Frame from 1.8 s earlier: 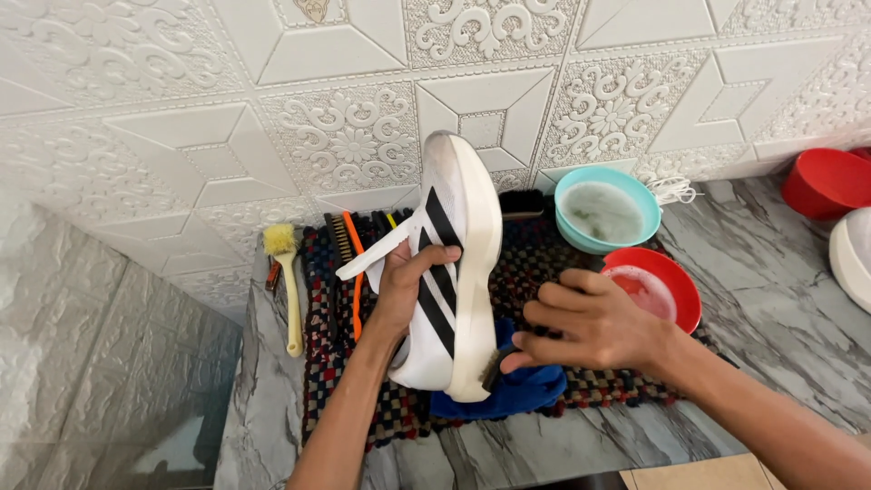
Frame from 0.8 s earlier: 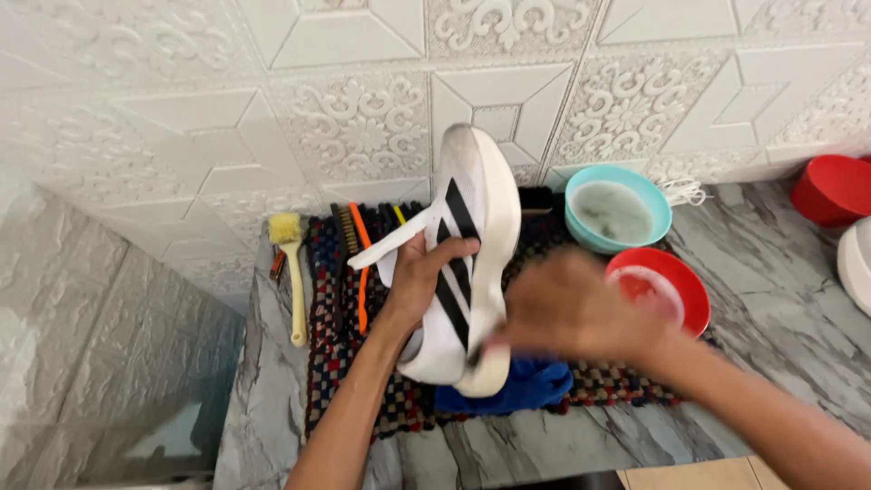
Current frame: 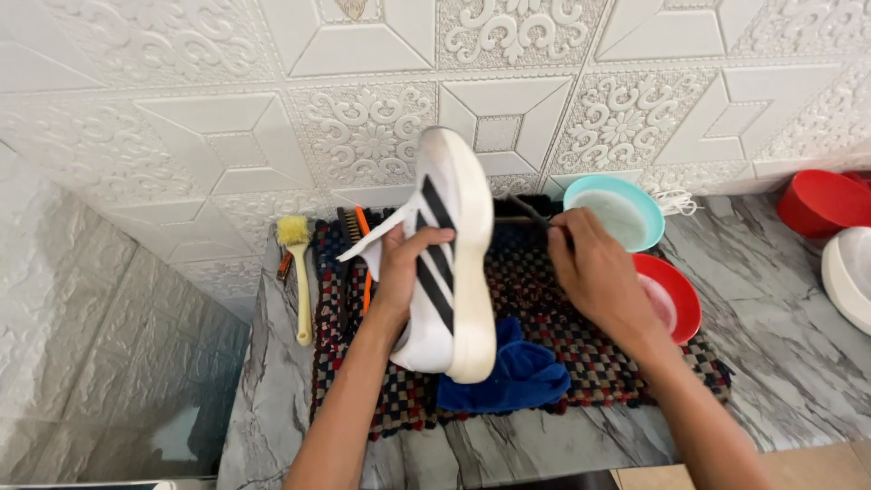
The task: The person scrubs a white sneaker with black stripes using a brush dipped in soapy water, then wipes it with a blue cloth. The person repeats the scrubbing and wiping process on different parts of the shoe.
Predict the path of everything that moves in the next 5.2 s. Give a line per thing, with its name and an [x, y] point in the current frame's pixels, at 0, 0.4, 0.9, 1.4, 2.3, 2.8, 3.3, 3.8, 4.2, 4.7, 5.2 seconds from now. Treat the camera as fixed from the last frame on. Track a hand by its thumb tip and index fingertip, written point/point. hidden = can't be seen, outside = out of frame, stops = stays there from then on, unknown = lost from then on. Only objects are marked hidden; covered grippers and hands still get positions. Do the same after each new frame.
white sneaker with black stripes: [446, 256] [396, 238] [383, 231] [376, 233] [430, 239] [436, 239] [426, 243] [450, 259] [452, 257] [407, 245] [379, 230]
thin black scrubbing brush: [542, 220] [505, 237] [508, 277] stops
blue cloth: [506, 377] [506, 377] [506, 377] [504, 365] [470, 363] [465, 365] [477, 357] [496, 333] [512, 310] [494, 344] [448, 356]
left hand: [453, 238]/[446, 219] [381, 207]/[369, 204] [364, 198]/[354, 198] [355, 201]/[342, 202] [436, 232]/[431, 210] [434, 246]/[435, 224] [422, 242]/[422, 215] [446, 251]/[444, 216] [451, 249]/[447, 215] [405, 228]/[400, 199] [371, 214]/[365, 189]
right hand: [549, 236]/[548, 227] [501, 250]/[504, 251] [501, 282]/[498, 284] [529, 388]/[502, 329] [467, 362]/[455, 334] [457, 344]/[456, 340] [483, 336]/[474, 318] [490, 298]/[489, 285] [532, 270]/[533, 252] [523, 299]/[503, 288] [462, 364]/[442, 356]

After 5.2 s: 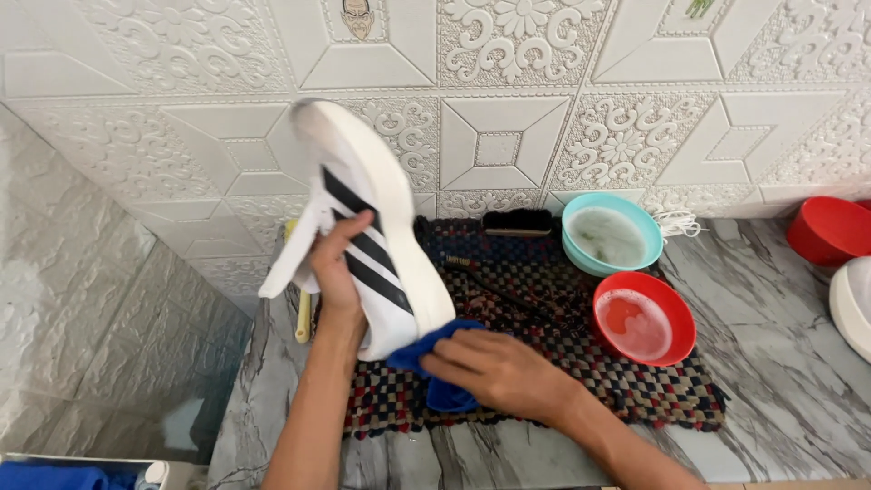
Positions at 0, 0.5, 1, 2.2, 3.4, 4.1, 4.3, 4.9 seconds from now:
white sneaker with black stripes: [376, 234] [361, 235] [385, 238] [429, 179] [350, 209] [328, 226] [330, 225] [339, 223]
thin black scrubbing brush: [493, 289] [493, 289] [493, 289] hidden [491, 291] [504, 263] [506, 253] [642, 227]
blue cloth: [441, 362] [479, 386] [490, 386] stops
left hand: [368, 218]/[365, 195] [338, 207]/[335, 191] [366, 215]/[367, 198] [493, 285]/[444, 194] [441, 279]/[401, 246] [425, 274]/[367, 234] [438, 278]/[365, 235] [436, 294]/[392, 256]
right hand: [448, 368]/[428, 359] [492, 373]/[481, 363] outside [513, 270]/[522, 239] [498, 300]/[506, 296] [510, 273]/[503, 253] [516, 264]/[509, 245] [659, 238]/[654, 220]

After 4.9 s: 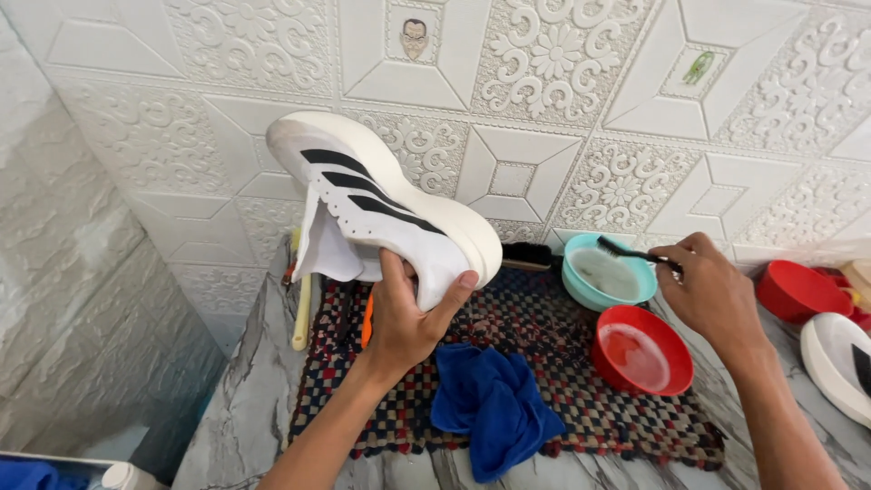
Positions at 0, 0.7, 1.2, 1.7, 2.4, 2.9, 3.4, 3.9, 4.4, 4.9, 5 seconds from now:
white sneaker with black stripes: [381, 204] [394, 200] [411, 209] [437, 220] [440, 226] [426, 234] [405, 237] [399, 231] [387, 229] [356, 223] [350, 220]
thin black scrubbing brush: [645, 256] [696, 320] [663, 322] [547, 301] [637, 221] [628, 266] [676, 314] [667, 358] [590, 309] [500, 283] [498, 289]
left hand: [471, 282]/[425, 246] [478, 283]/[434, 244] [489, 297]/[453, 271] [490, 295]/[463, 255] [497, 310]/[467, 301] [507, 313]/[471, 291] [489, 302]/[454, 283] [489, 302]/[452, 283] [490, 301]/[459, 282] [470, 287]/[427, 252] [461, 278]/[419, 255]
right hand: [661, 266]/[655, 252] [723, 345]/[710, 318] [703, 351]/[686, 321] [545, 309]/[570, 300] [633, 219]/[654, 213] [630, 262]/[641, 259] [682, 323]/[693, 311] [674, 358]/[685, 360] [592, 340]/[587, 302] [524, 311]/[513, 277] [520, 318]/[510, 287]

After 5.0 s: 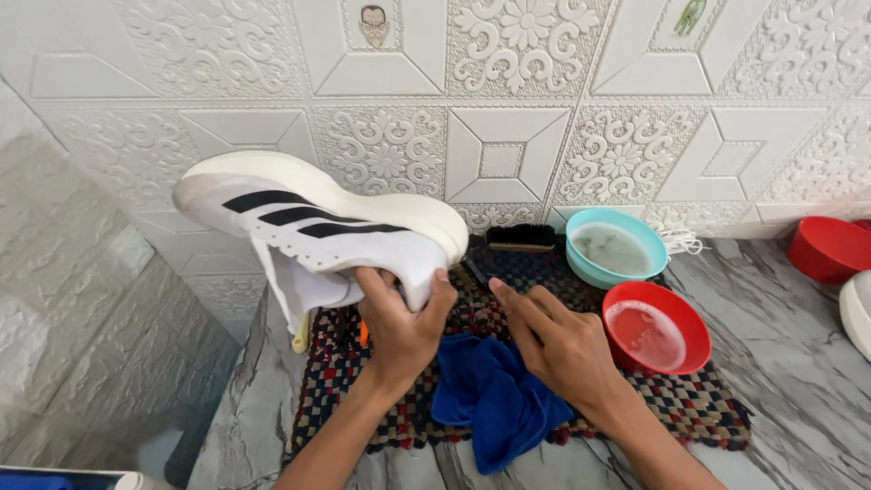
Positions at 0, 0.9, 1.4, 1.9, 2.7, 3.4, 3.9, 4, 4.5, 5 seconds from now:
white sneaker with black stripes: [320, 225] [345, 222] [376, 232] [371, 235] [374, 238] [340, 242] [332, 243] [320, 249] [339, 250] [351, 246]
thin black scrubbing brush: [485, 282] [536, 255] [636, 250] [682, 312] [503, 254] [532, 244] [492, 262] [481, 272] [511, 268] [611, 231]
left hand: [441, 274]/[396, 254] [475, 282]/[407, 231] [520, 312]/[458, 246] [517, 310]/[464, 279] [506, 305]/[442, 277] [471, 282]/[413, 267] [469, 269]/[401, 253] [457, 261]/[392, 241] [460, 279]/[404, 238] [463, 290]/[425, 268]
right hand: [510, 310]/[495, 279] [551, 273]/[538, 249] [641, 258]/[639, 253] [693, 328]/[696, 309] [531, 284]/[503, 255] [558, 264]/[531, 241] [517, 291]/[494, 271] [507, 295]/[487, 280] [529, 281]/[512, 260] [616, 246]/[613, 228]

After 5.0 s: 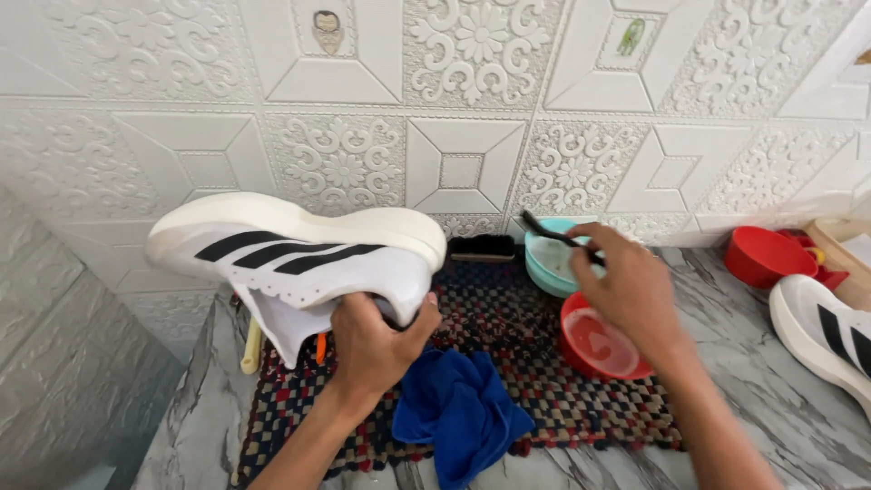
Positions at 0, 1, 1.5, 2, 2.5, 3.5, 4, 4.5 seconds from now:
white sneaker with black stripes: [299, 259] [309, 252] [324, 255] [290, 249] [273, 258] [288, 266] [277, 257] [310, 249]
thin black scrubbing brush: [563, 240] [629, 326] [502, 297] [429, 268] [444, 275] [441, 271] [470, 264] [473, 293]
left hand: [419, 302]/[380, 280] [434, 311]/[383, 288] [442, 315]/[385, 302] [404, 302]/[363, 276] [384, 282]/[331, 257] [393, 289]/[342, 266] [386, 277]/[331, 253] [424, 302]/[377, 275]
right hand: [568, 254]/[565, 237] [659, 348]/[659, 328] [519, 326]/[507, 289] [447, 300]/[433, 280] [465, 295]/[452, 273] [461, 296]/[445, 278] [478, 280]/[473, 264] [475, 283]/[466, 273]

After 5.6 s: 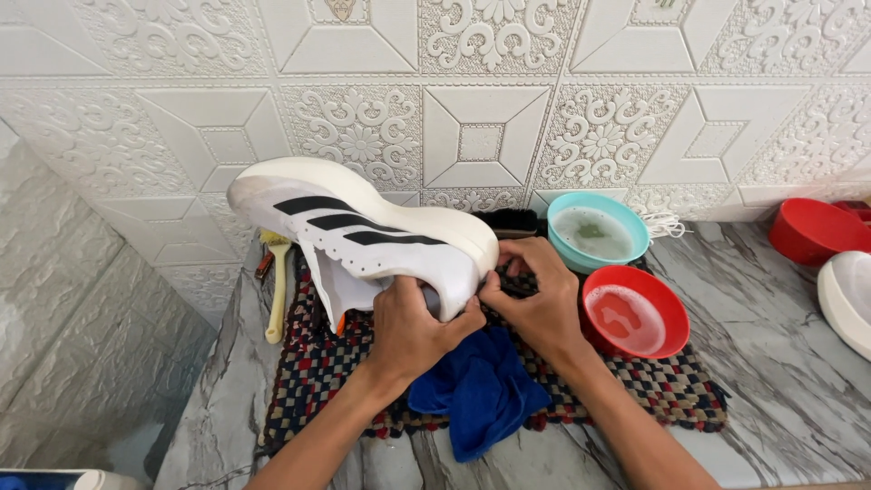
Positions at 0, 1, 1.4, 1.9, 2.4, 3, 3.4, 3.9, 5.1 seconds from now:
white sneaker with black stripes: [365, 234] [350, 220] [345, 214] [349, 213] [346, 213] [349, 213] stops
left hand: [477, 298]/[427, 270] [462, 285]/[412, 255] [458, 290]/[410, 242] [469, 294]/[418, 243] [465, 291]/[421, 243] [468, 296]/[418, 243] [464, 294]/[405, 233] [469, 294]/[409, 234] [461, 289]/[414, 237]
right hand: [493, 269]/[495, 245] [499, 277]/[502, 266] [496, 281]/[501, 279] [488, 270]/[492, 268] [487, 276]/[486, 267] [484, 272]/[487, 262] [493, 268]/[493, 248] [501, 258]/[497, 236] [683, 324]/[681, 304]

